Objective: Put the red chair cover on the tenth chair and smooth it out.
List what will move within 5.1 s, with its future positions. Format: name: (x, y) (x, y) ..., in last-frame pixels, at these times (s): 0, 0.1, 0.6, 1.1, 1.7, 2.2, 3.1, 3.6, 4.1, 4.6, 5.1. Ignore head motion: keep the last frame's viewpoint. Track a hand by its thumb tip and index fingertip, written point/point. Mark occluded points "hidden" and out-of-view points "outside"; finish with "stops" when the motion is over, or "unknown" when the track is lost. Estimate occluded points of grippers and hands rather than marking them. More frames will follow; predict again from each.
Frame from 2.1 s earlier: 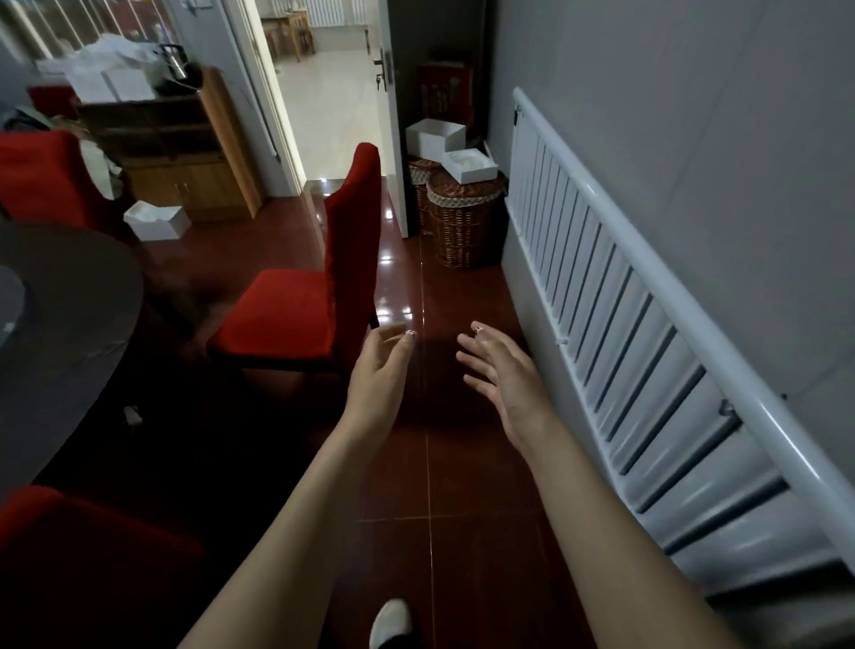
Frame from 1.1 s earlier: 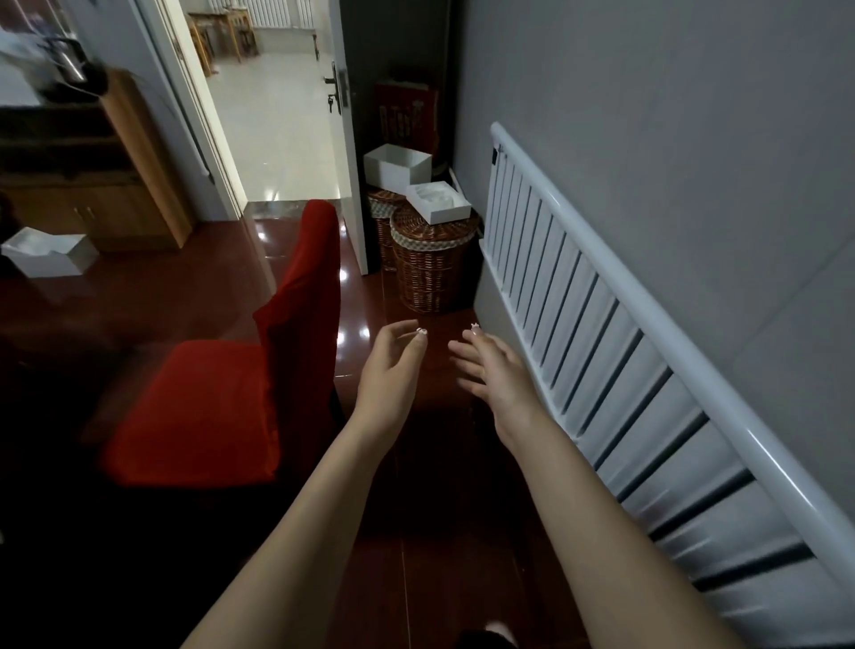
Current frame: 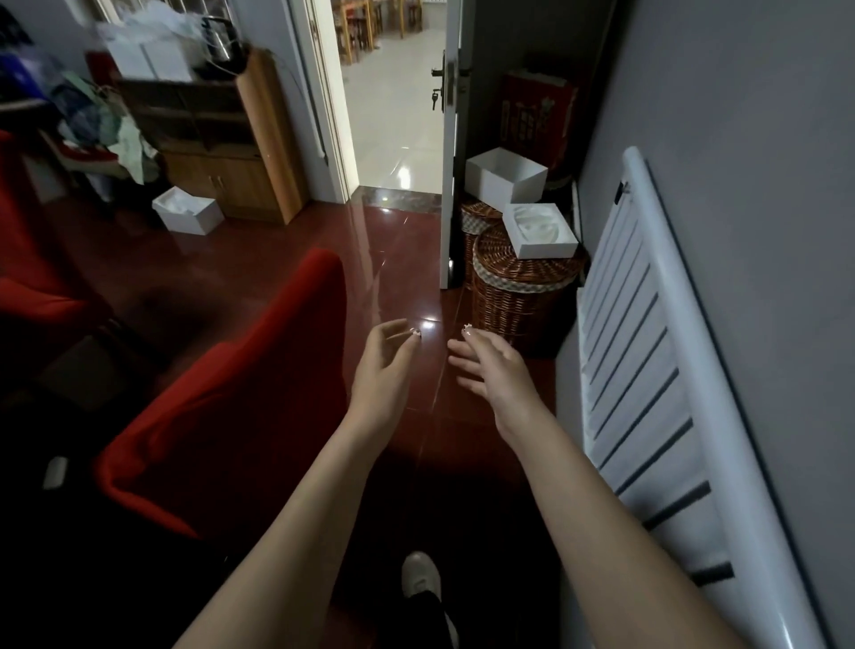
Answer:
red covered chair: (240, 415) (240, 415) (240, 415) (240, 415) (240, 415) (240, 415) (268, 420) (257, 413) (234, 405) (220, 395) (182, 392)
left hand: (417, 332)/(414, 318) (417, 311)/(413, 298) (388, 232)/(383, 226) (284, 227)/(277, 222) (216, 299)/(209, 291) (230, 337)/(199, 341) (242, 345)/(198, 375) (244, 321)/(206, 356) (232, 317)/(181, 333) (204, 310)/(158, 326) (159, 303)/(120, 326)
right hand: (463, 328)/(459, 328) (462, 307)/(459, 306) (422, 229)/(420, 228) (321, 213)/(315, 214) (241, 264)/(235, 268) (263, 304)/(249, 297) (276, 331)/(258, 307) (268, 309)/(246, 289) (243, 287)/(220, 272) (215, 277)/(194, 265) (163, 270)/(147, 258)

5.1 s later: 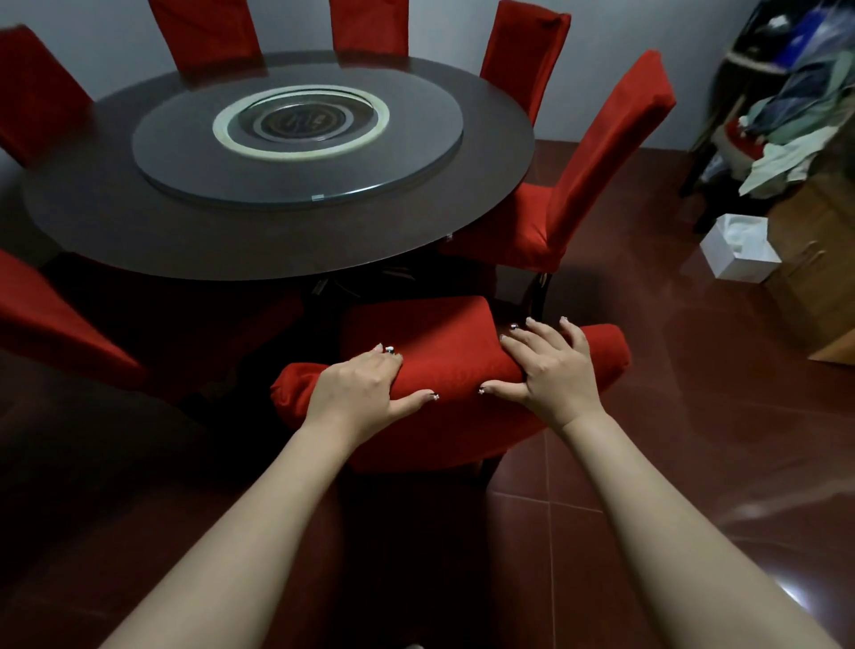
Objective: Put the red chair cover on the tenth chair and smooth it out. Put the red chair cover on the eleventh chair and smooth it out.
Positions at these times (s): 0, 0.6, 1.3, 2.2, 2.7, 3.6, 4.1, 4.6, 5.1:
red covered chair: (441, 401) (436, 367) (439, 376) (440, 379) (454, 369) (449, 371) (428, 348) stops
left hand: (426, 403)/(390, 376) (431, 332)/(394, 322) (433, 348)/(397, 340) (431, 340)/(397, 341) (460, 325)/(421, 332) (459, 324)/(429, 308) (468, 318)/(457, 303) (624, 329)/(619, 316) (830, 329)/(830, 321)
right hand: (481, 379)/(509, 341) (477, 320)/(498, 294) (481, 332)/(503, 306) (478, 328)/(502, 314) (502, 308)/(519, 291) (503, 309)/(518, 292) (528, 313)/(543, 288) (707, 359)/(711, 351) outside

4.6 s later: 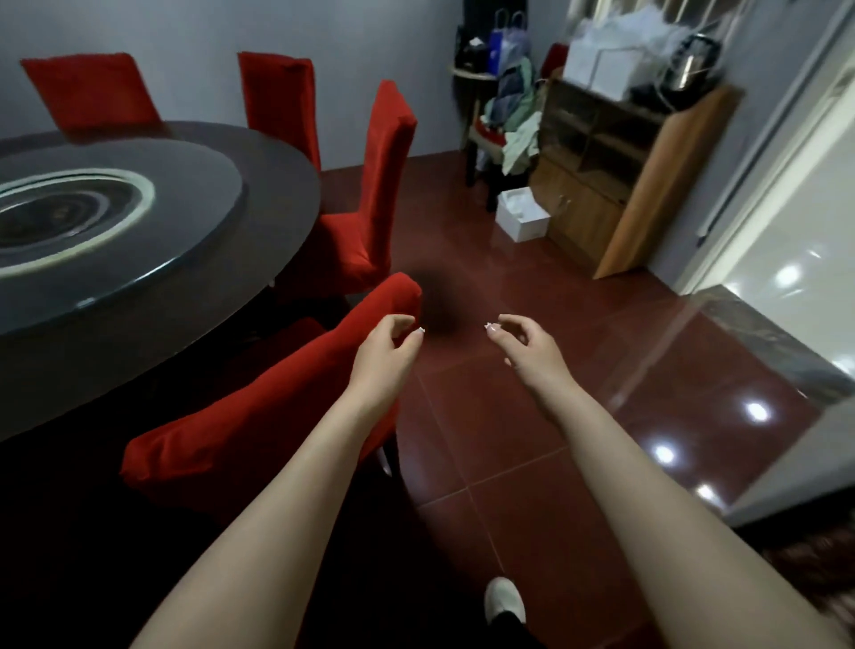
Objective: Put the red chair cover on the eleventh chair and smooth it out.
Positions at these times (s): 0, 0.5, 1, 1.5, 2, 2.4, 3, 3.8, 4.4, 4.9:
left hand: (419, 328)/(415, 317) (556, 271)/(555, 265) (653, 224)/(649, 221) (615, 178)/(613, 176) (577, 126)/(575, 124) (553, 117)/(551, 116) (532, 95)/(529, 92) (460, 69)/(456, 67) (469, 45)/(465, 45) (474, 46)/(469, 46)
right hand: (486, 327)/(491, 318) (612, 280)/(612, 276) (688, 231)/(683, 232) (650, 176)/(644, 180) (595, 124)/(593, 126) (569, 113)/(567, 113) (542, 87)/(536, 90) (465, 59)/(462, 59) (463, 30)/(456, 31) (463, 32)/(454, 36)

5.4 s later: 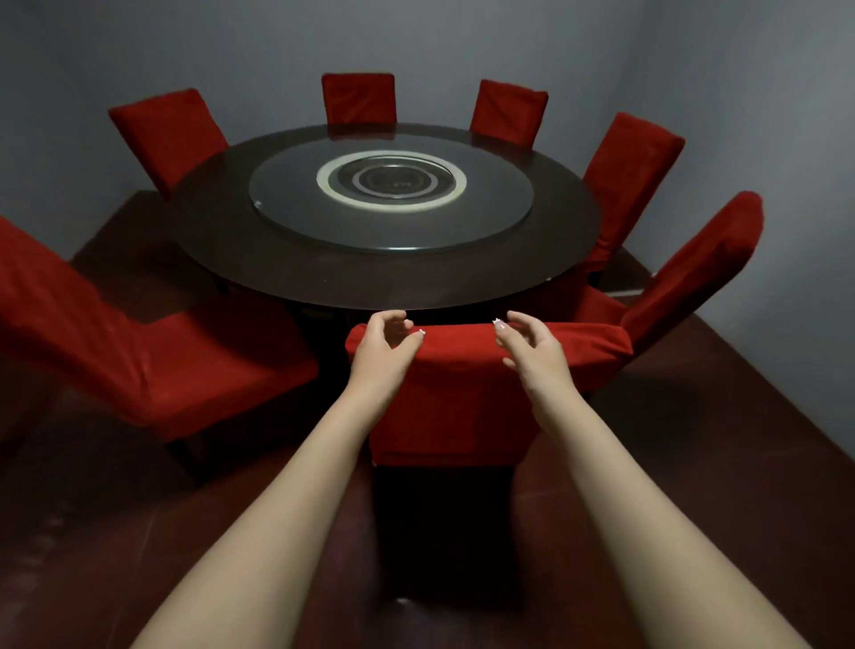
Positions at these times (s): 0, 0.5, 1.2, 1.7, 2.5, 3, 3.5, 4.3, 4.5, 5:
red covered chair: (461, 395) (466, 394) (469, 405) (472, 411) (439, 419) (437, 412) (424, 385) (426, 375) stops
left hand: (421, 331)/(407, 315) (454, 332)/(442, 308) (479, 372)/(458, 331) (491, 401)/(455, 355) (416, 420)/(404, 367) (413, 389)/(390, 352) (402, 350)/(381, 320) (402, 347)/(386, 311) (406, 341)/(388, 307) (404, 310)/(398, 291)
right hand: (492, 323)/(500, 312) (478, 349)/(497, 312) (501, 376)/(513, 344) (510, 373)/(534, 360) (462, 390)/(480, 357) (471, 379)/(487, 341) (455, 346)/(471, 316) (456, 334)/(471, 310) (457, 333)/(469, 307) (455, 325)/(468, 294)

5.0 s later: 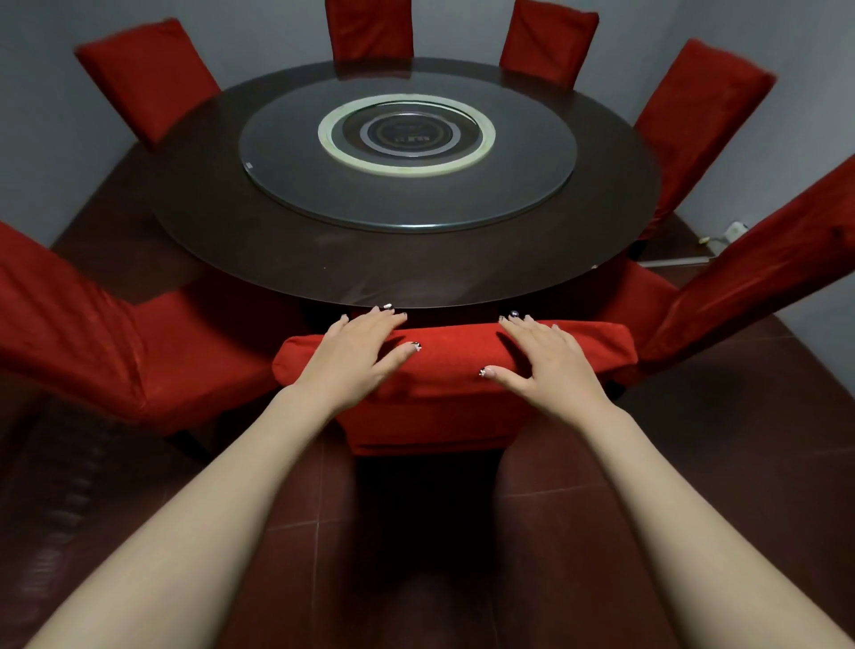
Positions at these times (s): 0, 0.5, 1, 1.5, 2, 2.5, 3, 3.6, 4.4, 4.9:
left hand: (413, 344)/(405, 310) (436, 346)/(430, 316) (634, 401)/(640, 377) outside outside outside outside outside outside outside
right hand: (482, 369)/(499, 314) (525, 352)/(543, 318) (752, 443)/(758, 413) outside outside outside outside outside outside outside

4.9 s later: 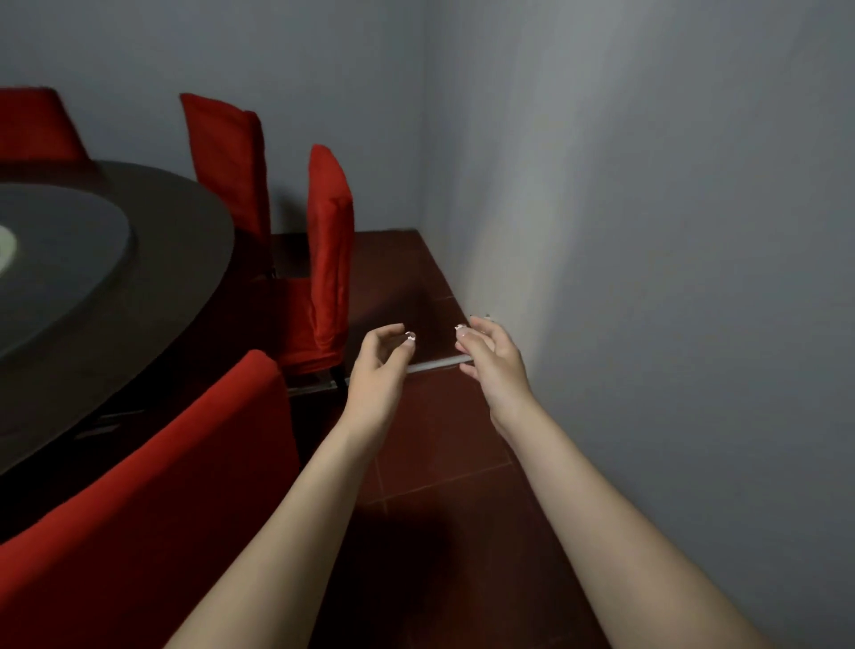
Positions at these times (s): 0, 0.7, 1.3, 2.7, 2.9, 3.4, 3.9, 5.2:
red covered chair: (160, 515) (160, 515) (160, 515) (188, 531) (174, 539) (139, 562) (144, 566) (163, 528)
left hand: (408, 341)/(407, 326) (186, 361)/(173, 352) (86, 490)/(50, 481) (78, 544)/(41, 542) (44, 555)/(22, 559) outside outside (8, 573)/outside
right hand: (456, 330)/(464, 316) (258, 328)/(256, 313) (137, 434)/(135, 402) (172, 489)/(171, 436) (151, 501)/(160, 444) (21, 564)/(78, 495) (47, 531)/(133, 486) (120, 478)/(143, 432)

